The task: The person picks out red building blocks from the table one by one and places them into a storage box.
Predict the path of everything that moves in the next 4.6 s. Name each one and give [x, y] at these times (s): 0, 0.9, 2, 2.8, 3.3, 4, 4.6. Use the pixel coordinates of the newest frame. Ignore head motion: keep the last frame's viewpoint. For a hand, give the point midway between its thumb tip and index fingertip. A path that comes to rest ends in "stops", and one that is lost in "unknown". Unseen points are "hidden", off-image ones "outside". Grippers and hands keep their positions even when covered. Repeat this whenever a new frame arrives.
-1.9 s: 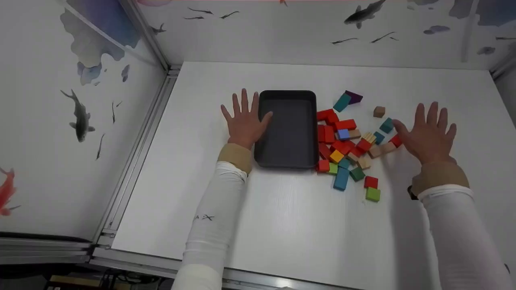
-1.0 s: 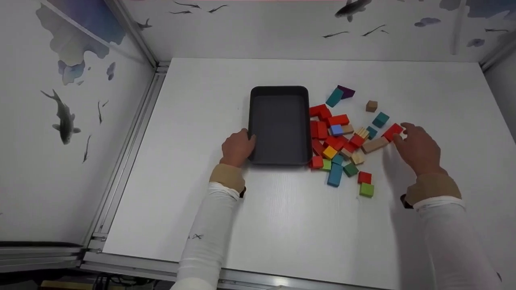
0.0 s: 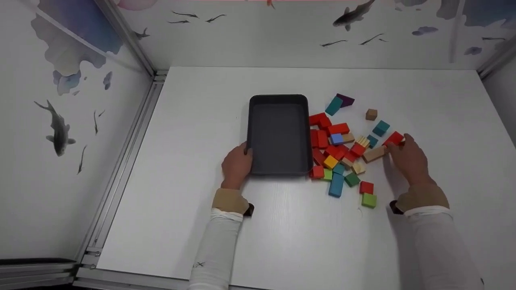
red rectangular block: [394, 139] [391, 134] [392, 130] [345, 124] [308, 134] [287, 145] [273, 150]
right hand: [397, 142] [389, 141] [392, 131] [345, 128] [310, 136] [290, 147] [277, 152]

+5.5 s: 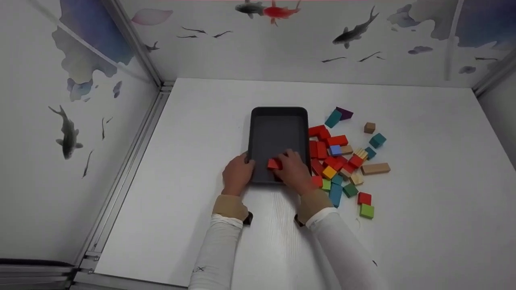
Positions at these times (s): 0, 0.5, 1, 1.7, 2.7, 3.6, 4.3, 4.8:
right hand: [278, 166] [277, 167] [276, 167] [292, 159] [330, 160] [329, 158] [327, 160] [320, 157]

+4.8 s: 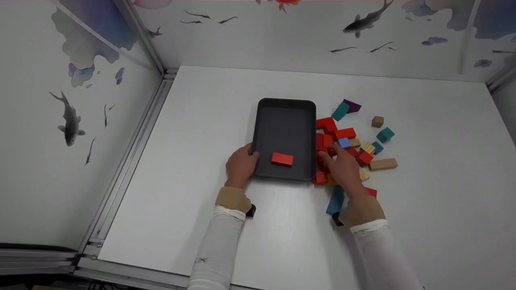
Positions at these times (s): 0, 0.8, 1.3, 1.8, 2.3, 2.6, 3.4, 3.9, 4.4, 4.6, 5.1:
red rectangular block: [282, 160] [282, 160] [282, 160] [282, 160] [278, 157] [272, 157] stops
red block: [331, 153] [313, 152] [301, 154] [297, 159] [289, 162] [285, 162] [283, 164] [261, 169] stops
right hand: [326, 150] [311, 149] [298, 152] [295, 157] [289, 163] [286, 162] [287, 163] [273, 171] [269, 177] [271, 175] [285, 169]

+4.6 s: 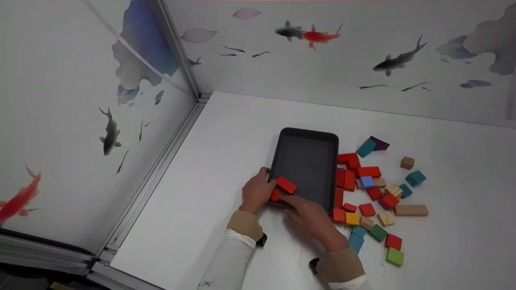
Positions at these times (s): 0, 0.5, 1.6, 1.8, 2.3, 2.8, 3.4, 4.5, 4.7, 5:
red rectangular block: [339, 198] [339, 198] [339, 196] [339, 196] [339, 198] [338, 200] [340, 197] [343, 194] [344, 193] [345, 190]
right hand: [286, 207] [301, 202] [338, 195] [337, 195] [338, 196] [335, 199] [343, 198] [346, 195] stops

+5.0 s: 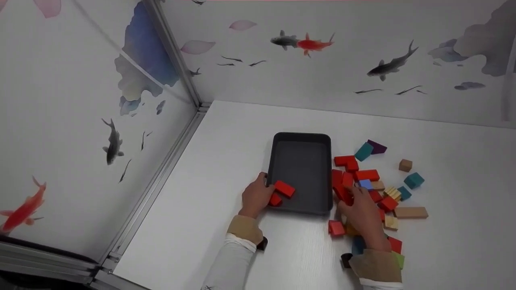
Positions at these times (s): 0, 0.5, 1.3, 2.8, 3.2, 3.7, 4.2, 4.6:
red rectangular block: [343, 193] [321, 199] [311, 198] [304, 206] stops
right hand: [344, 195] [323, 199] [313, 197] [309, 204] [307, 205] [306, 205] [314, 199] [353, 177]

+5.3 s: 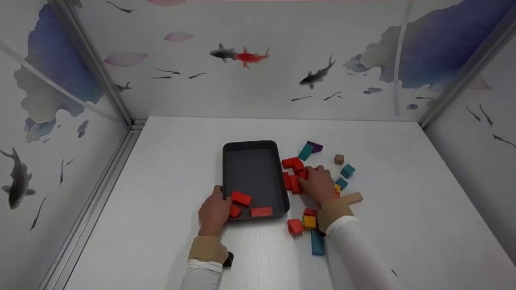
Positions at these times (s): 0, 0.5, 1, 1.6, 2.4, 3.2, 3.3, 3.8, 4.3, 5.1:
red rectangular block: [304, 174] [305, 179] [305, 183] [306, 187] [288, 189] [274, 191] [271, 192] [276, 196] [276, 202] [272, 206]
right hand: [306, 174] [306, 180] [306, 183] [305, 187] [285, 188] [273, 188] [272, 190] [279, 196] [277, 204] [273, 202]

